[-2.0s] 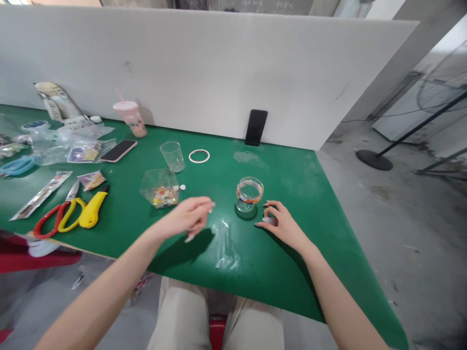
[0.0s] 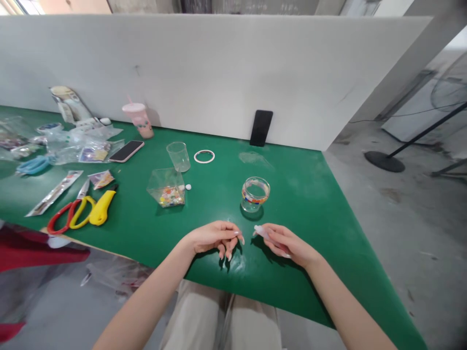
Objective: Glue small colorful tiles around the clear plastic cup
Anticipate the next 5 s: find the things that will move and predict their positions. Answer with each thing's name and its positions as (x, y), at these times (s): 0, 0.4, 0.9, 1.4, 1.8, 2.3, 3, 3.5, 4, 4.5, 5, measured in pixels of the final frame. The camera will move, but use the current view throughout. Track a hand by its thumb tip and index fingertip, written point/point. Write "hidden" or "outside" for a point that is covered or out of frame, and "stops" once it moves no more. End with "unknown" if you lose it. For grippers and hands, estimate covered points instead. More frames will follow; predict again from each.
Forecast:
pink glue tube: (269, 237) (263, 237) (267, 236) (280, 221) (262, 216) stops
small pale tile: hidden hidden hidden hidden (234, 221) (239, 222) (240, 219) (241, 220) stops
left hand: (241, 235)/(239, 241) (240, 238)/(239, 242) (245, 228)/(239, 232) (240, 225)/(240, 234) (232, 213)/(243, 221) (232, 208)/(246, 220) (232, 205)/(248, 219) (233, 207)/(248, 219) (233, 207)/(247, 220) (233, 206)/(249, 219) (233, 205)/(252, 217)
right hand: (266, 231)/(256, 234) (264, 242)/(264, 239) (267, 234)/(265, 234) (277, 218)/(274, 222) (258, 213)/(252, 216) (259, 216)/(252, 218) (252, 217)/(252, 219) stops

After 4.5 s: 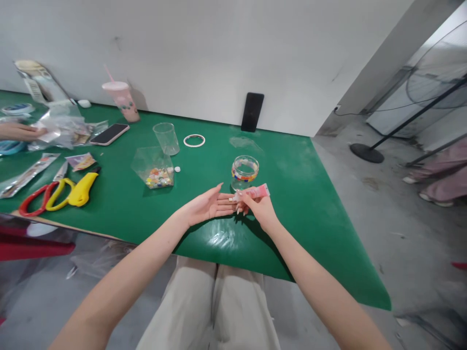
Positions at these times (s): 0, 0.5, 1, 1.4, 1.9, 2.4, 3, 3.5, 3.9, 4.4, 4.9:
left hand: (222, 185)/(238, 198) (223, 184)/(241, 196) (225, 183)/(244, 198) (225, 184)/(245, 199) (228, 188)/(243, 198) (236, 201)/(242, 196) stops

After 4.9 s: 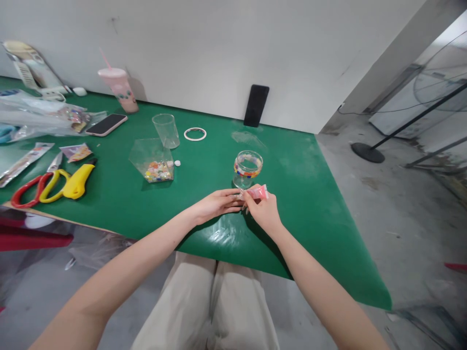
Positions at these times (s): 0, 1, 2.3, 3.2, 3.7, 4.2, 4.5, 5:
pink glue tube: (255, 193) (257, 193) (266, 196) (261, 200) hidden hidden hidden hidden
clear cup decorated with colorful tiles: (247, 168) (247, 168) (247, 168) (243, 174) (240, 178) (237, 179) stops
small pale tile: (239, 197) (238, 198) (229, 189) (223, 187) hidden hidden hidden hidden
left hand: (240, 198)/(246, 194) (239, 198)/(245, 192) (221, 177)/(233, 185) (215, 174)/(228, 182) (212, 168)/(233, 181) stops
right hand: (243, 192)/(246, 198) (246, 191)/(249, 197) (260, 192)/(266, 181) unknown

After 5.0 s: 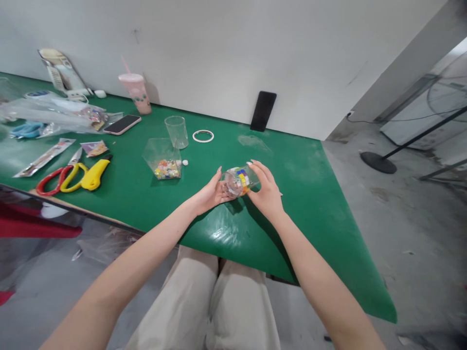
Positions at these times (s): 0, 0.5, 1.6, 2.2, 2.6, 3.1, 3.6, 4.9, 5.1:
clear cup decorated with colorful tiles: (241, 180) (240, 180) (240, 181) (240, 181) (240, 181) (240, 181) (240, 180) (264, 170) (263, 171)
left hand: (220, 169)/(240, 184) (220, 170)/(240, 183) (221, 170)/(240, 184) (220, 169)/(241, 183) (220, 170)/(240, 184) (221, 170)/(240, 183) (219, 168)/(240, 182) (221, 170)/(236, 178) (230, 184)/(238, 179)

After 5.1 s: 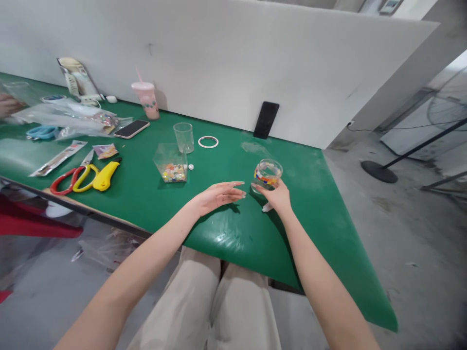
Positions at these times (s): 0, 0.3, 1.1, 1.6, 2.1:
left hand: (235, 188)/(243, 184) (237, 193)/(247, 191) (179, 164)/(183, 167) (182, 175)/(184, 172) (176, 161)/(174, 160)

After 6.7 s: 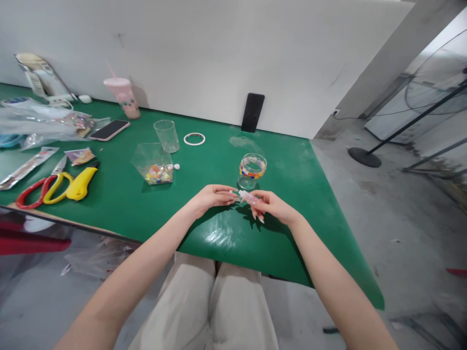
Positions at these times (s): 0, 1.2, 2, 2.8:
left hand: (236, 200)/(236, 192) (163, 159)/(161, 161) (169, 176)/(167, 176) (167, 177)/(168, 174)

